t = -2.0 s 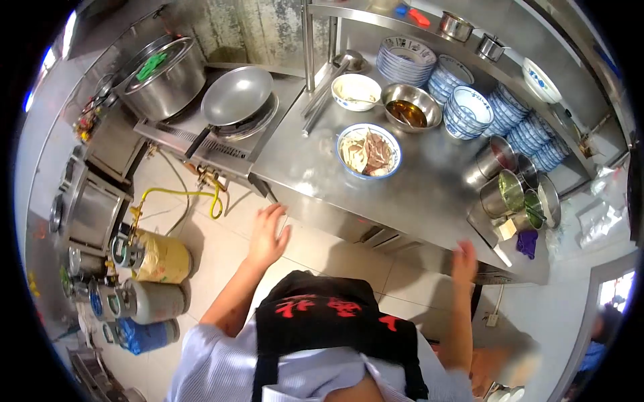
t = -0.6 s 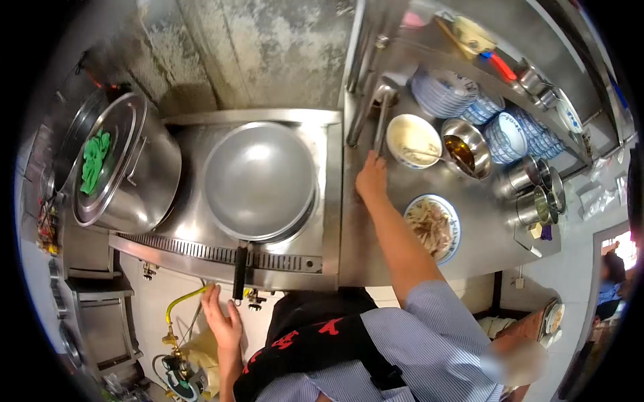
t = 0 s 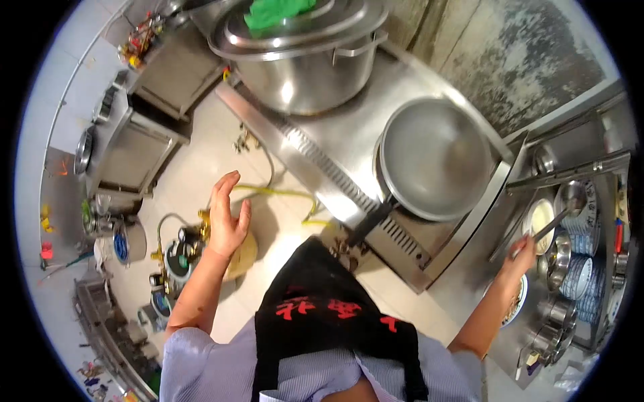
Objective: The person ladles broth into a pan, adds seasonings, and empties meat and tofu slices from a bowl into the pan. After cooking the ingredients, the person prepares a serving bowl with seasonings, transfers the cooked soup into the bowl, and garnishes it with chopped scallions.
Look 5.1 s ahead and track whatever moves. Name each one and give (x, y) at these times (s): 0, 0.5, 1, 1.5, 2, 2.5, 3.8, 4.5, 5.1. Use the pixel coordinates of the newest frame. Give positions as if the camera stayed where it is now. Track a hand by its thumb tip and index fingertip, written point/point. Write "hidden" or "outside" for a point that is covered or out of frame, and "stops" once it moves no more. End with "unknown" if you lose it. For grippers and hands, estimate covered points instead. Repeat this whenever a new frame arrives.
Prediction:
long steel ladle: (556, 219) (508, 261) (420, 96) outside outside outside (445, 162) (266, 3) (234, 6)
large steel pot lid: (297, 22) (312, 22) (306, 21) outside (165, 8) outside outside (143, 42) (142, 43)
green cloth: (279, 10) (286, 6) (283, 7) hidden hidden hidden outside hidden hidden
left hand: (244, 201)/(237, 177) outside (293, 0)/outside outside outside outside outside (135, 17)/(143, 9) (135, 22)/(142, 14)
right hand: (530, 235)/(528, 237) (454, 299)/(470, 300) (371, 220)/(405, 209) (329, 41)/(344, 16) (286, 33)/(290, 36) (279, 34)/(294, 37) (414, 275)/(441, 250) (304, 34)/(311, 23) (261, 40)/(274, 43)

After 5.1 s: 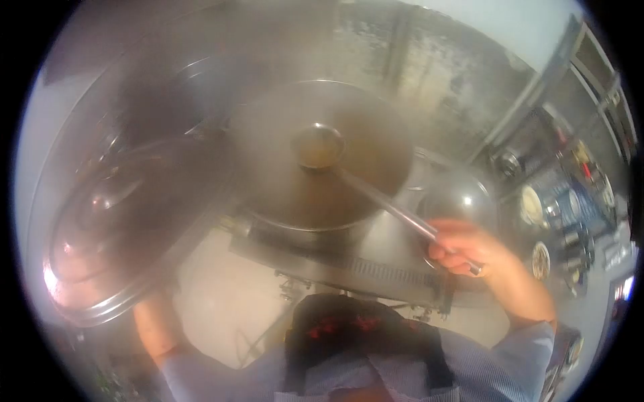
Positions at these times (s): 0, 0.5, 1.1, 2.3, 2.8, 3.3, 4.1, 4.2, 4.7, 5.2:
long steel ladle: (370, 192) (499, 221) (495, 250) (541, 230) (516, 187) (514, 195) stops
large steel pot lid: (136, 226) (177, 174) (212, 115) (326, 144) stops
left hand: (110, 192)/(112, 174) (152, 158)/(152, 141) (216, 93)/(215, 78) (309, 137)/(321, 109) (484, 283)/(489, 262) (499, 286)/(501, 276) (536, 273)/(538, 266) (536, 271)/(538, 264) (533, 266)/(536, 260) (533, 275)/(535, 268)
right hand: (440, 236)/(421, 225) (538, 274)/(526, 262) (502, 296)/(502, 286) (530, 268)/(537, 260) (514, 218)/(521, 206) (549, 227)/(547, 226) (557, 211)/(555, 209) (556, 211)/(554, 208) (550, 208)/(546, 208) (553, 212)/(550, 212)

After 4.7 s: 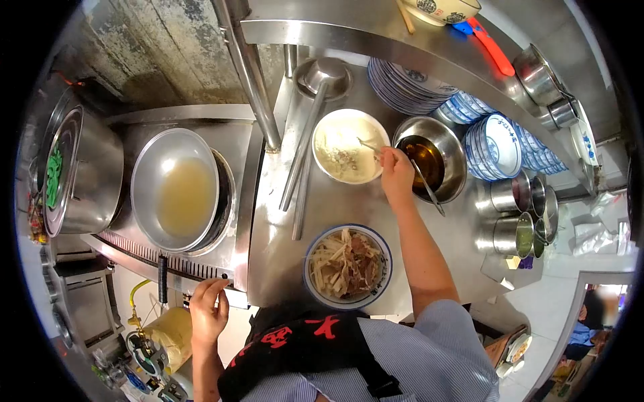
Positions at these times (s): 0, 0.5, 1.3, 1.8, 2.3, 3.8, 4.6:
small metal spoon: (369, 146) (382, 153) (191, 197) (316, 154) (374, 164) stops
red stove lighter: (491, 47) (491, 47) (491, 47) (491, 47) (491, 47) (210, 253) (214, 247)
left hand: (221, 291)/(224, 283) (219, 306)/(222, 297) (140, 317)/(137, 311) (154, 302)/(156, 298) (205, 309)/(206, 301) (177, 278)/(180, 277) (179, 272)/(186, 278)
right hand: (388, 152)/(383, 150) (406, 160)/(400, 158) (180, 219)/(177, 212) (324, 201)/(318, 187) (517, 102)/(540, 81) (208, 275)/(210, 265) (212, 267)/(210, 260)

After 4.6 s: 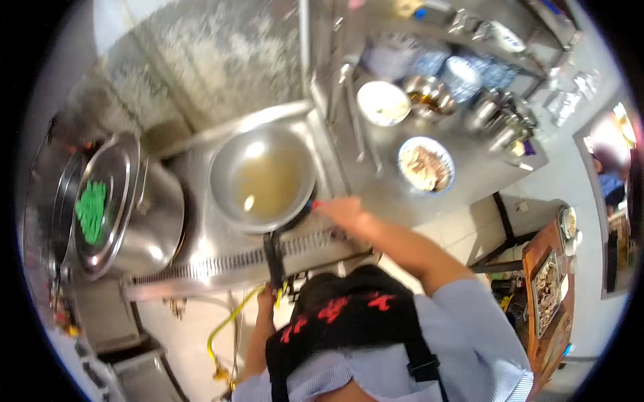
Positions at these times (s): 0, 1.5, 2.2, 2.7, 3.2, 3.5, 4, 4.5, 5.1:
red stove lighter: (318, 205) (357, 194) hidden hidden (433, 12) (433, 12) hidden hidden hidden
left hand: (267, 282)/(274, 289) (272, 294)/(275, 297) (303, 312)/(309, 318) (328, 288)/(328, 295) (383, 251)/(376, 256) (453, 228)/(446, 229) (524, 179)/(520, 182) (539, 160)/(537, 162) (581, 165)/(580, 167)
right hand: (329, 213)/(323, 213) (372, 194)/(371, 187) (452, 12)/(456, 6) (454, 160)/(450, 163) (465, 219)/(462, 215) (505, 220)/(503, 214) (555, 214)/(555, 212) (602, 219)/(605, 219) (616, 245)/(615, 248)

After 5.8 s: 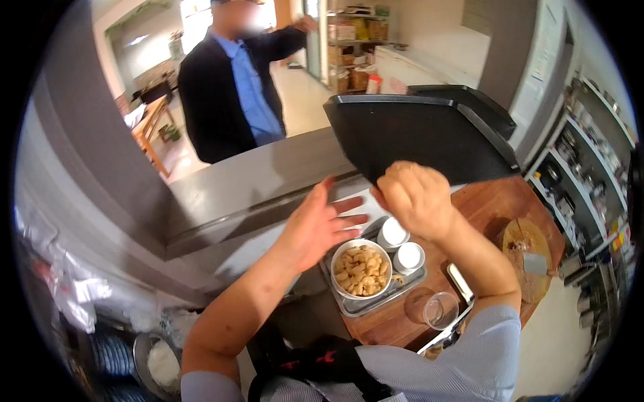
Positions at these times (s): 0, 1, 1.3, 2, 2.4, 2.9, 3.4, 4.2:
black serving tray: (423, 136) (276, 207) stops
small white dish: (395, 230) (395, 230) (395, 230) (407, 224) (319, 288) (334, 294) (334, 289) (328, 288)
left hand: (317, 183)/(345, 181) (182, 251)/(188, 240) (227, 310)/(233, 305) (285, 307)/(288, 304) (313, 287)/(315, 282) (327, 299)/(328, 286) (327, 294)/(328, 281) (321, 293)/(322, 278)
right hand: (379, 190)/(387, 184) (349, 197)/(337, 179) (404, 236)/(403, 229) (412, 228)/(412, 228) (337, 302)/(331, 294) (365, 267)/(370, 263) (362, 258)/(362, 250) (367, 252)/(367, 245)

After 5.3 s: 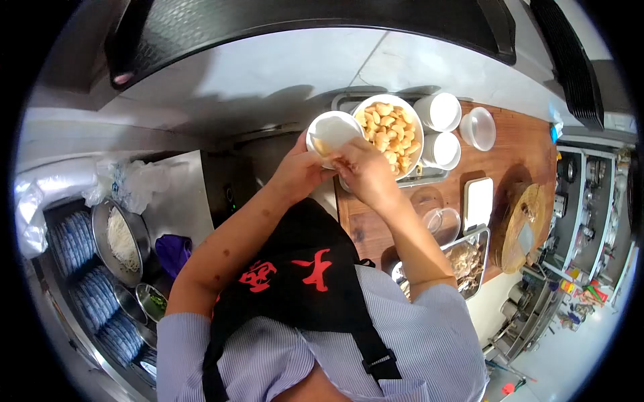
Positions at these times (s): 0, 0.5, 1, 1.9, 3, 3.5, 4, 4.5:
small white dish: (334, 138) (256, 168) (170, 275) (186, 349) (184, 352) (182, 348) (180, 349) (172, 329)
pickled garlic clove: (321, 146) hidden hidden (185, 349) (182, 350) (181, 347) (178, 348) hidden
metal tongs: hidden hidden (146, 329) (153, 315) (161, 318) (156, 303) (157, 305) (155, 336)
left hand: (326, 159)/(328, 125) (250, 198)/(244, 153) (182, 301)/(160, 270) (188, 362)/(183, 351) (191, 360)/(182, 355) (183, 360)/(180, 350) (183, 357)/(177, 351) (180, 340)/(165, 333)
right hand: (341, 161)/(339, 152) (259, 182)/(247, 174) (176, 300)/(165, 300) (145, 310)/(141, 311) (156, 318)/(152, 318) (151, 307)/(146, 300) (152, 304)/(150, 298) (149, 336)/(144, 334)

